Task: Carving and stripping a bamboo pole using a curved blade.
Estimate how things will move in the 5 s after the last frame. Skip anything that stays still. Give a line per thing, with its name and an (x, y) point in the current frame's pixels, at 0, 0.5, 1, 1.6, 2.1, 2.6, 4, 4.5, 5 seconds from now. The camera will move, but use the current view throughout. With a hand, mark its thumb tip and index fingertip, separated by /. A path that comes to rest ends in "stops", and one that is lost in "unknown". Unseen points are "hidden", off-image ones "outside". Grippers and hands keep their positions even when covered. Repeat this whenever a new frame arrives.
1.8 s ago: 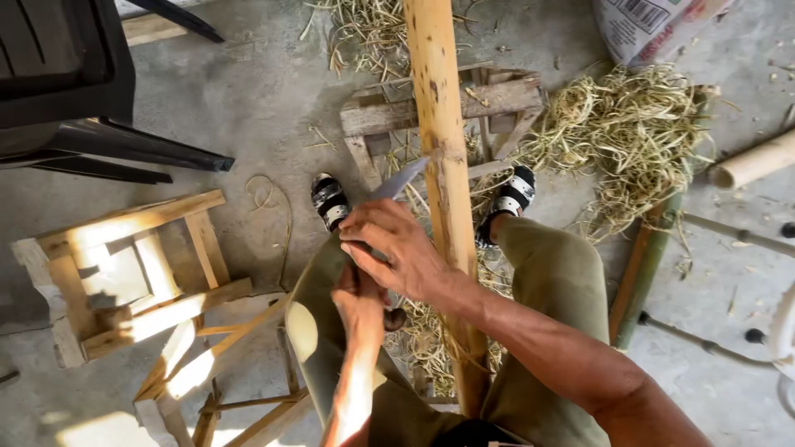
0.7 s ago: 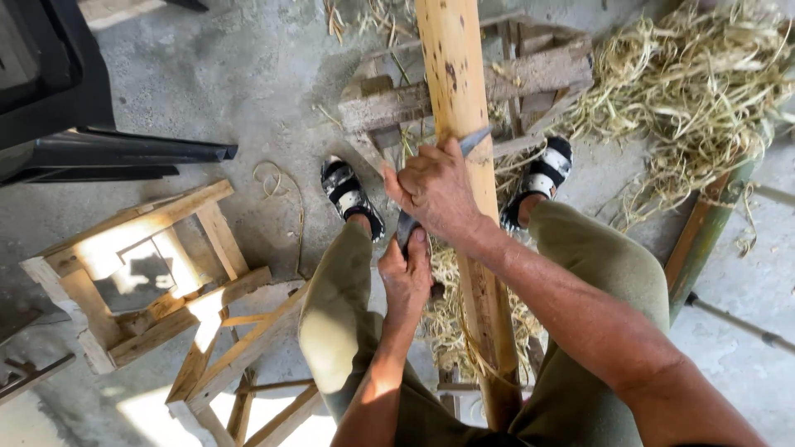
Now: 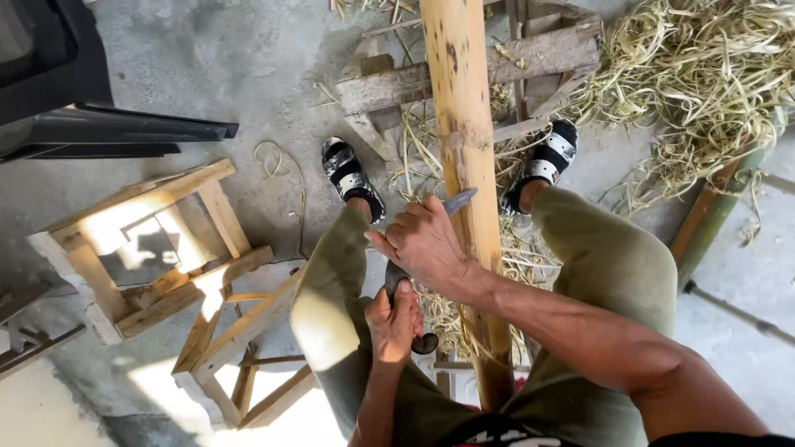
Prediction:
curved knife with wooden handle: (402, 255) (419, 212) (419, 207) (395, 262) (425, 222) (431, 197) (429, 201) (414, 240) (412, 263)
left hand: (406, 285)/(412, 301) (422, 240)/(422, 246) (423, 237)/(423, 250) (396, 302)/(404, 318) (428, 257)/(428, 261) (430, 228)/(427, 233) (429, 238)/(428, 253) (411, 283)/(419, 300) (419, 288)/(419, 301)
right hand: (376, 242)/(407, 253) (386, 176)/(420, 193) (388, 179)/(420, 197) (362, 244)/(399, 257) (393, 184)/(426, 205) (394, 169)/(426, 188) (395, 174)/(430, 197) (379, 224)/(402, 229) (386, 229)/(404, 227)

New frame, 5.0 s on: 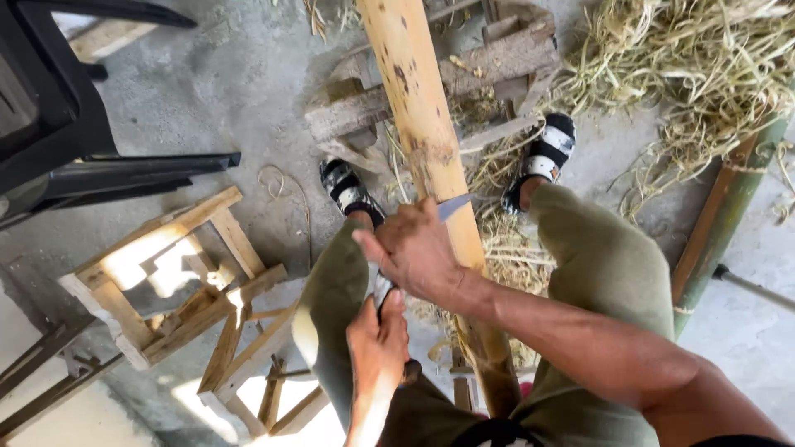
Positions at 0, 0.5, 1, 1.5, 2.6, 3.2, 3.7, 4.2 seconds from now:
curved knife with wooden handle: (391, 267) (403, 203) (398, 198) (403, 219) (384, 242) (405, 205) (391, 208) (382, 259)
left hand: (402, 290)/(405, 302) (411, 235)/(403, 247) (404, 233)/(400, 246) (401, 255)/(399, 278) (390, 276)/(396, 291) (415, 239)/(412, 250) (396, 240)/(401, 254) (387, 295)/(396, 310)
right hand: (356, 238)/(378, 232) (365, 172)/(400, 189) (361, 162)/(398, 188) (367, 187)/(398, 211) (348, 219)/(374, 232) (375, 179)/(404, 199) (353, 189)/(385, 204) (350, 247)/(377, 252)

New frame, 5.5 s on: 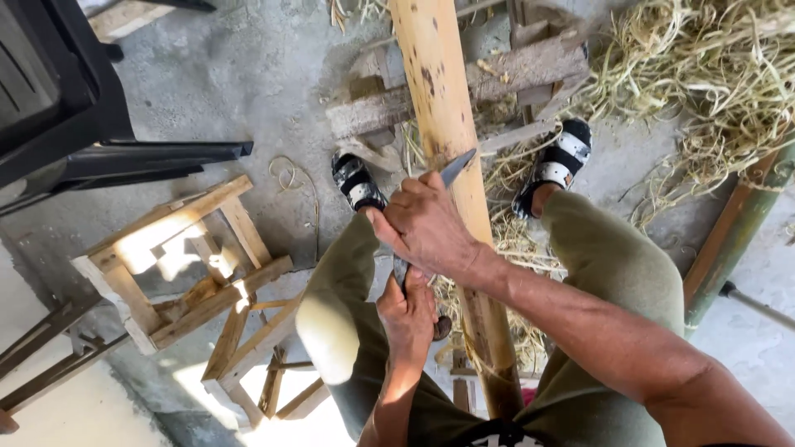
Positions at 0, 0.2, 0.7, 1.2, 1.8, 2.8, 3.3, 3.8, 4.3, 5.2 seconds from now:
curved knife with wooden handle: (409, 236) (399, 310) (422, 193) (407, 306) (406, 262) (400, 236) (397, 212) (400, 178) (401, 201) (406, 192)
left hand: (417, 270)/(423, 281) (402, 323)/(406, 328) (430, 231)/(429, 243) (407, 322)/(411, 316) (410, 285)/(414, 290) (445, 263)/(398, 241) (443, 228)/(391, 211) (444, 214)/(392, 201) (450, 220)/(401, 201) (457, 220)/(412, 207)
right hand: (370, 220)/(401, 232) (367, 275)/(392, 277) (389, 187)/(418, 196) (368, 273)/(405, 278) (376, 248)/(407, 253) (498, 177)/(490, 194) (498, 148)/(493, 169) (501, 136)/(497, 156) (499, 136)/(496, 159) (494, 133)/(491, 152)

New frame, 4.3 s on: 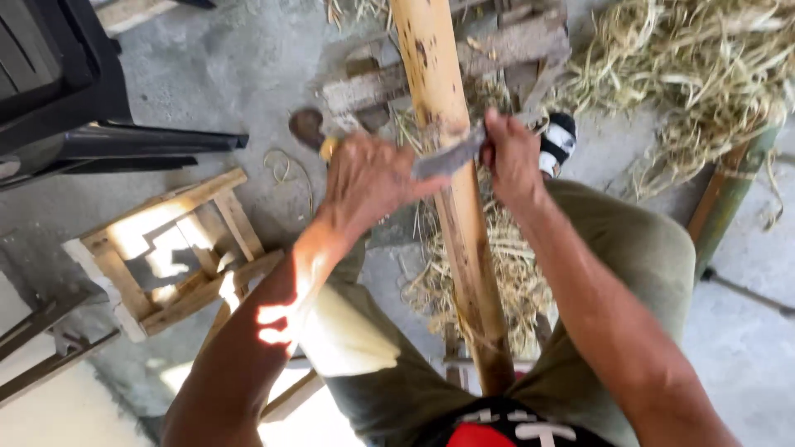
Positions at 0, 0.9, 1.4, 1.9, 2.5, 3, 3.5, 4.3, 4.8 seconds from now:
curved knife with wooden handle: (397, 168) (402, 160) (397, 188) (398, 184) (395, 169) (397, 143) (398, 163) (398, 172) (303, 293)
left hand: (447, 182)/(397, 165) (453, 182)/(409, 171) (434, 199)/(394, 187) (435, 196)/(398, 181) (435, 195)/(398, 183) (440, 180)/(402, 159) (435, 180)/(404, 160) (434, 189)/(395, 171) (321, 296)/(303, 314)
right hand: (493, 108)/(490, 130) (488, 106)/(485, 124) (496, 119)/(488, 139) (495, 116)/(487, 136) (496, 110)/(488, 127) (501, 84)/(490, 111) (499, 88)/(488, 107) (503, 102)/(493, 121) (434, 160)/(466, 129)

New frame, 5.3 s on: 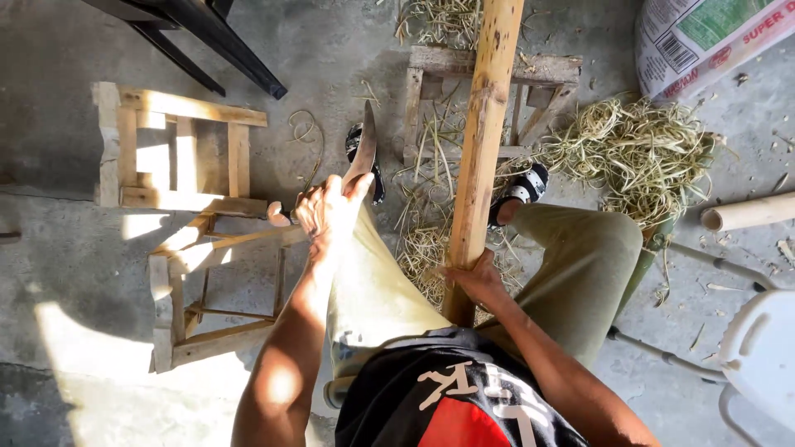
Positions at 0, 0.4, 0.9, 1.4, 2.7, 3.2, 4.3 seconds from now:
curved knife with wooden handle: (347, 183) (337, 185) (334, 183) (330, 181) (327, 192) (342, 190) (331, 185)
stripped yellow bamboo pole: (481, 143) (482, 147) (473, 149) (473, 149) (485, 137) (498, 132) (486, 134)
left hand: (368, 180)/(339, 195) (356, 174)/(330, 189) (354, 173)/(327, 183) (349, 176)/(321, 182) (345, 180)/(322, 193) (358, 181)/(336, 190) (347, 180)/(326, 193)
right hand: (443, 271)/(475, 258) (467, 285)/(486, 251) (450, 263)/(448, 259) (404, 275)/(419, 261) (450, 194)/(489, 198) (462, 190)/(504, 194) (454, 199)/(494, 200)

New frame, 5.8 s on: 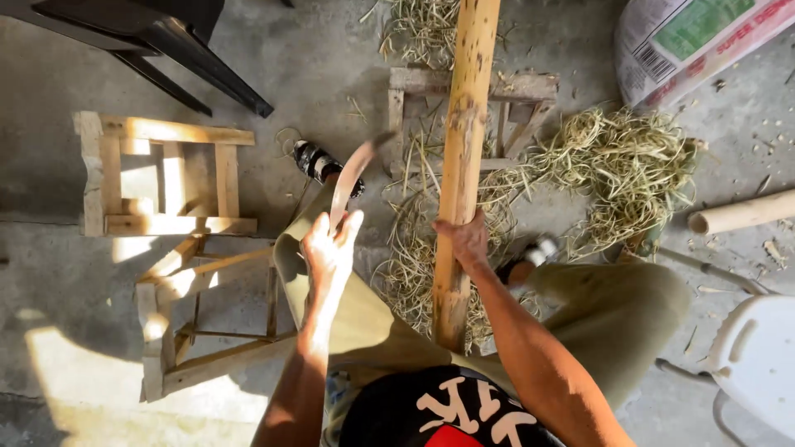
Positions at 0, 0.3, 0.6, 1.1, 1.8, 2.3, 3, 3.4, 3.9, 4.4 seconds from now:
curved knife with wooden handle: (339, 205) (386, 126) (449, 168) (471, 80) (480, 98) (476, 118) (468, 151) (456, 271) (473, 117) (467, 198)
left hand: (358, 220)/(344, 234) (381, 160)/(359, 187) (423, 183)/(414, 194) (482, 78)/(459, 89) (488, 100)/(463, 107) (486, 117)/(476, 111) (478, 149)/(451, 155) (465, 272)/(438, 279) (479, 121)/(452, 133) (470, 201)/(448, 210)
right hand: (434, 225)/(462, 215) (436, 225)/(464, 215) (525, 192)/(541, 187) (504, 91)/(514, 103) (509, 113)/(513, 118) (509, 131)/(507, 139) (496, 163)/(512, 167) (488, 287)/(495, 291) (503, 128)/(510, 137) (497, 207)/(502, 211)

